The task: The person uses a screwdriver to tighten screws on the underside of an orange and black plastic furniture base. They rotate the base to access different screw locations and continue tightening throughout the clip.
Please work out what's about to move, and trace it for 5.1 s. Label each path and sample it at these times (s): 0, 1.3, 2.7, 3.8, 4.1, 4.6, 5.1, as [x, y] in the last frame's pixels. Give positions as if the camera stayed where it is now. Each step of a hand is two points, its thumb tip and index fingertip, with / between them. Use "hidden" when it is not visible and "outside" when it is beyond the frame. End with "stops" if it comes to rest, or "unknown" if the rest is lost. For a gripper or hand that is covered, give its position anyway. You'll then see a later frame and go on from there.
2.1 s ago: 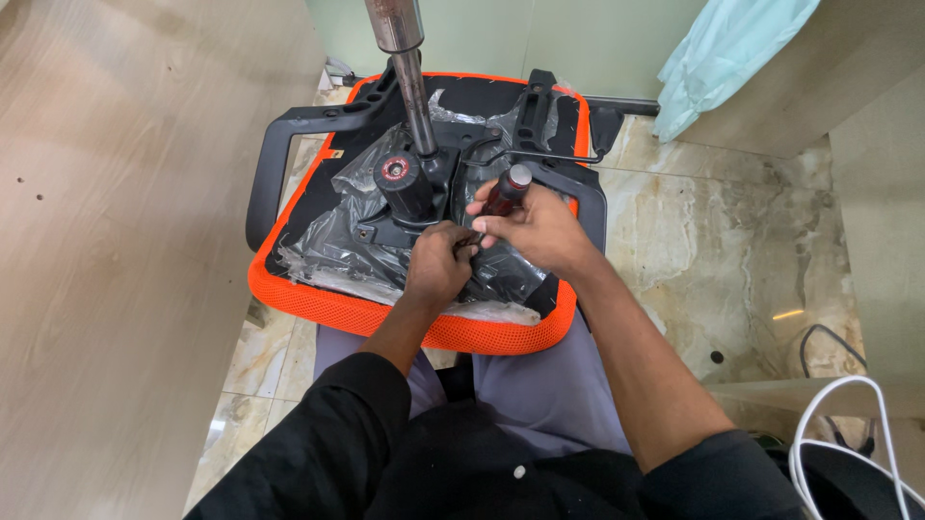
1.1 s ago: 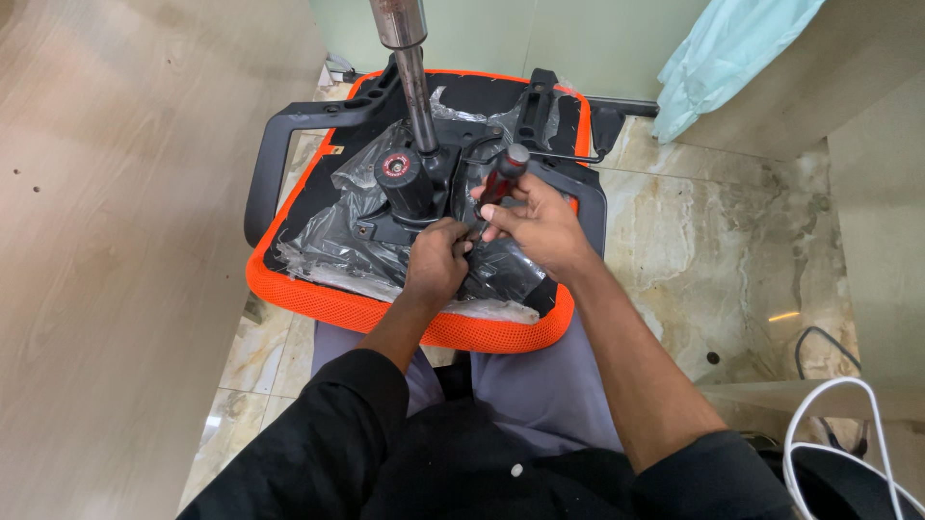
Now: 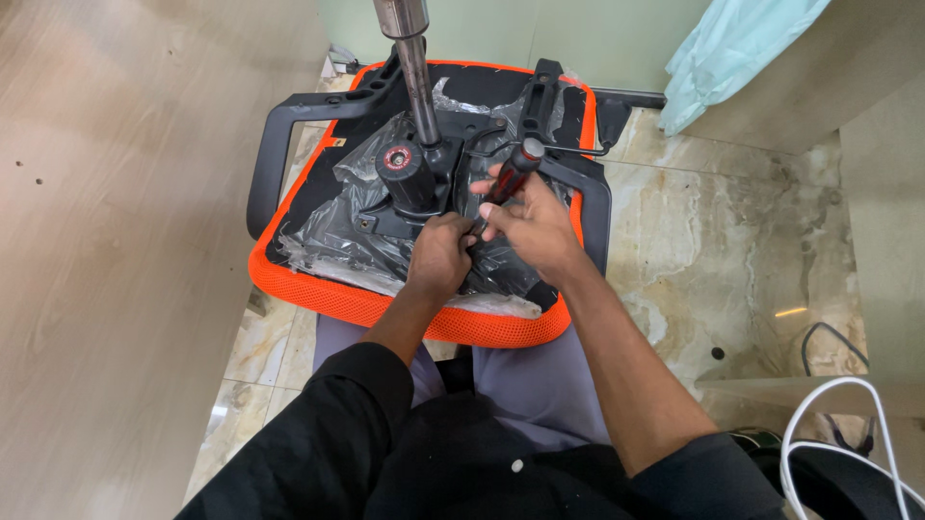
right hand: [488, 206]/[495, 175] [482, 212]/[499, 213] [478, 204]/[493, 186] [476, 210]/[501, 186] [487, 201]/[507, 165] [493, 205]/[505, 170] [503, 210]/[509, 176]

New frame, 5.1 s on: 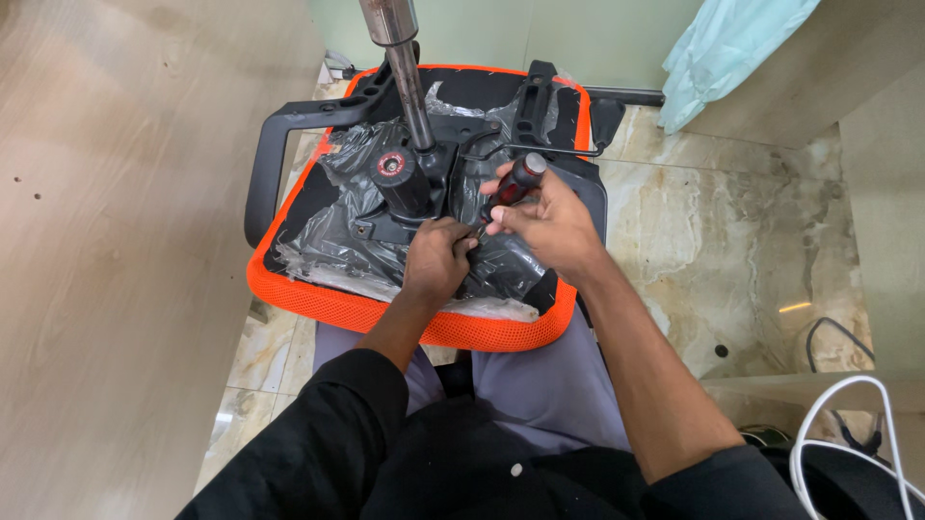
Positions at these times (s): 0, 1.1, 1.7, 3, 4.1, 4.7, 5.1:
right hand: [497, 214]/[502, 181] [482, 213]/[487, 185] [471, 218]/[485, 191] [471, 212]/[486, 191] [481, 209]/[487, 173] [475, 210]/[491, 175] [471, 212]/[485, 179]

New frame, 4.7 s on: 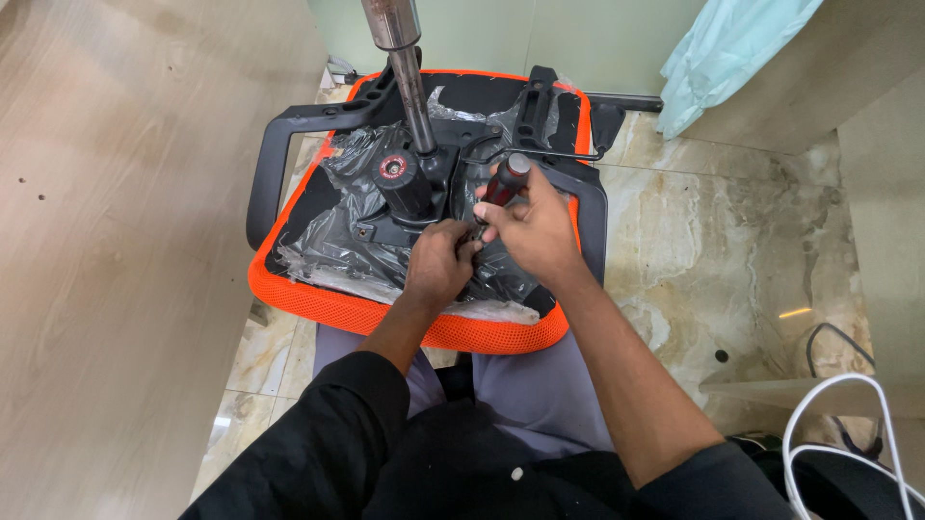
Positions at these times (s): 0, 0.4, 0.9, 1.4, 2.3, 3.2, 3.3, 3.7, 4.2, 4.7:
red and black screwdriver: [497, 195] [493, 194] [503, 197] [498, 198] [511, 194] [496, 210] [495, 210] [497, 206] [516, 204] [503, 208]
right hand: [476, 209]/[492, 174] [472, 211]/[486, 178] [475, 214]/[492, 189] [473, 211]/[490, 186] [492, 207]/[532, 176] [489, 202]/[499, 184] [489, 184]/[515, 177] [506, 210]/[501, 186] [512, 206]/[521, 174] [487, 185]/[530, 189]

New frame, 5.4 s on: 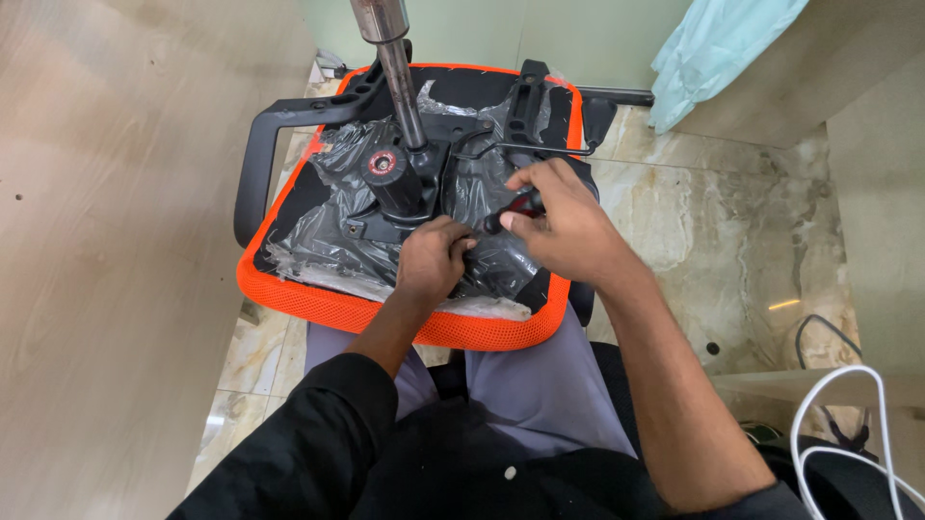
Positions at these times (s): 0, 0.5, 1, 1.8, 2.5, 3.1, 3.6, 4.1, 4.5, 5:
right hand: [512, 215]/[521, 187] [471, 214]/[496, 176] [499, 191]/[535, 183] [508, 213]/[499, 178] [502, 213]/[501, 187] [489, 209]/[509, 184] [496, 209]/[505, 182] [504, 218]/[498, 192] [498, 219]/[489, 189] [488, 211]/[503, 176]

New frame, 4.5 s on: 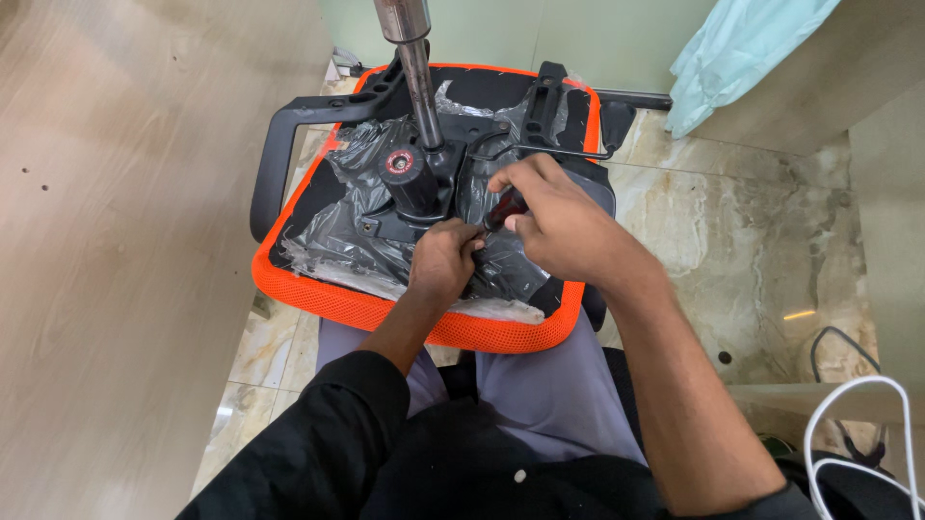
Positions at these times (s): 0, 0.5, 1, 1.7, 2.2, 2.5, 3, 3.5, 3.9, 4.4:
right hand: [509, 217]/[499, 187] [499, 210]/[514, 175] [501, 186]/[544, 182] [515, 218]/[524, 179] [510, 212]/[512, 178] [511, 189]/[535, 188] [512, 193]/[533, 185] [516, 195]/[529, 186] [526, 216]/[515, 190] [515, 213]/[505, 191]

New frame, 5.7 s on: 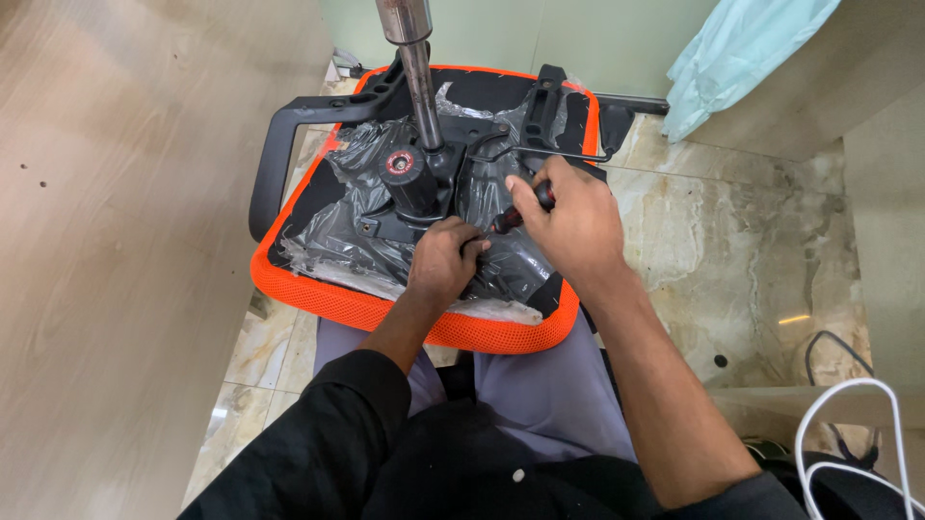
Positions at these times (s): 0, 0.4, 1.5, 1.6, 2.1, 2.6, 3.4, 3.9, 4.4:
right hand: [513, 187]/[540, 186] [503, 189]/[527, 174] [505, 182]/[532, 182] [501, 205]/[514, 181] [491, 202]/[510, 169] [498, 213]/[504, 182] [509, 202]/[509, 169] [505, 199]/[499, 163] [504, 197]/[509, 158]

